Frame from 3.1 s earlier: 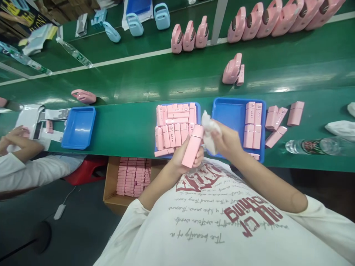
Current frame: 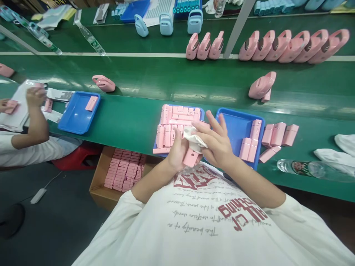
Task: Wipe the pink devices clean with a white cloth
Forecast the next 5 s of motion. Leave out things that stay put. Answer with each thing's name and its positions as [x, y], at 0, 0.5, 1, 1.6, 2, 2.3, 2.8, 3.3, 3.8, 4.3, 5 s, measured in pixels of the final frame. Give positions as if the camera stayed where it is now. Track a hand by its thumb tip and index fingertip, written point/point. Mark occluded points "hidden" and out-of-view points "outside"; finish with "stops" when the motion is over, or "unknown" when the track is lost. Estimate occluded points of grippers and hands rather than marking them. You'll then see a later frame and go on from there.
white cloth: [194, 138] [251, 111] [202, 143] [210, 138] [234, 122] [198, 145] [201, 148] hidden hidden hidden [228, 137]
pink stick microphone: [194, 150] [199, 147] [204, 137] [201, 144] [199, 143] [196, 135] [204, 135] [220, 143] [298, 129] [292, 133] [292, 133]
pink stick microphone: [256, 129] [256, 129] [256, 129] [256, 129] [256, 129] [256, 129] [256, 129] [256, 129] [256, 129] [254, 124] [199, 122]
left hand: [175, 124]/[203, 139] [180, 126]/[204, 143] [196, 134]/[205, 140] [193, 130]/[205, 140] [189, 126]/[207, 134] [190, 127]/[209, 134] [196, 129]/[204, 136] [213, 141]/[207, 138] [204, 145]/[202, 142] [202, 146]/[200, 144] [191, 123]/[203, 126]
right hand: [199, 150]/[188, 142] [253, 117]/[252, 103] [202, 161]/[190, 156] [211, 153]/[203, 140] [241, 126]/[237, 117] [204, 162]/[194, 148] [205, 158]/[195, 153] [211, 154]/[211, 151] [287, 133]/[294, 135] [244, 130]/[249, 131] [229, 125]/[225, 124]

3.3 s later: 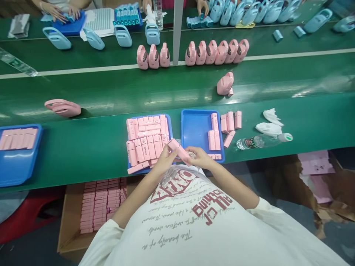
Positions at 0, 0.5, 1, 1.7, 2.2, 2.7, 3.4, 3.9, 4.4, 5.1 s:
white cloth: hidden hidden hidden [190, 140] [191, 129] [187, 137] [187, 129] [188, 123] [173, 134] [163, 163]
pink stick microphone: [180, 151] [238, 118] [235, 122] stops
pink stick microphone: [215, 122] [215, 122] [210, 120] [123, 158] hidden hidden hidden [116, 179] [114, 188] [132, 162]
left hand: [180, 147]/[176, 145] [175, 152]/[173, 148] [174, 153]/[172, 151] [150, 139]/[165, 136] [159, 143]/[177, 142] [162, 148]/[174, 142] [173, 153]/[169, 134] [159, 145]/[164, 136] [170, 151]/[165, 143] [139, 147]/[172, 135]
right hand: [183, 158]/[183, 154] [235, 120]/[240, 121] [207, 126]/[211, 125] [187, 130]/[185, 128] [190, 132]/[195, 120] [183, 146]/[181, 135] unknown

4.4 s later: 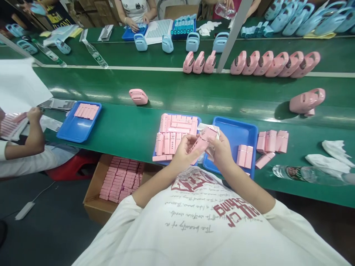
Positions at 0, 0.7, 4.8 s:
white cloth: [210, 133] [195, 156] hidden
pink stick microphone: [201, 145] [202, 136] [196, 142]
left hand: [205, 147]/[199, 140] [178, 135]/[205, 134] [202, 150]/[204, 137]
right hand: [207, 136]/[204, 130] [196, 158]/[188, 150] unknown

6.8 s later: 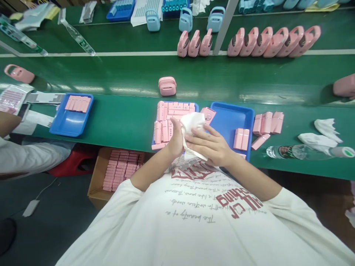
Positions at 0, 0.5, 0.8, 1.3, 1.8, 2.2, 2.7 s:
pink speaker with handle: [168, 86] [168, 86] [168, 86] [168, 86] [173, 90] [183, 83] [240, 112]
white cloth: [192, 132] [222, 129] [216, 125] [268, 123] [269, 121] [280, 114] [277, 107]
pink stick microphone: [204, 120] [203, 131] [224, 133] [265, 118] [269, 117] [267, 120] [267, 120]
left hand: [177, 109]/[205, 119] [210, 132]/[210, 129] [224, 131]/[223, 129] [219, 110]/[214, 104] [176, 83]/[171, 81] [180, 69]/[183, 67] [282, 79]/[270, 71]
right hand: [197, 148]/[187, 141] [230, 127]/[222, 124] [228, 136]/[214, 131] [261, 123]/[265, 125] [269, 119]/[271, 124] [282, 113]/[278, 113] [285, 102]/[261, 101]

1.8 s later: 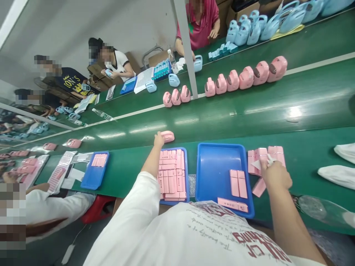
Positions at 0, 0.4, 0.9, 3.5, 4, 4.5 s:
pink speaker with handle: [167, 137] [168, 137] [207, 173] hidden [205, 196] [209, 207]
white cloth: [265, 162] [268, 158] [235, 172] [216, 189] [235, 185] [235, 202]
left hand: [165, 135]/[161, 133] [158, 134]/[161, 131] [202, 172]/[201, 156] unknown
right hand: [262, 160]/[271, 164] [267, 159]/[268, 155] [234, 173]/[224, 160] [217, 215]/[205, 203] [247, 187]/[233, 176] [247, 216]/[237, 202]

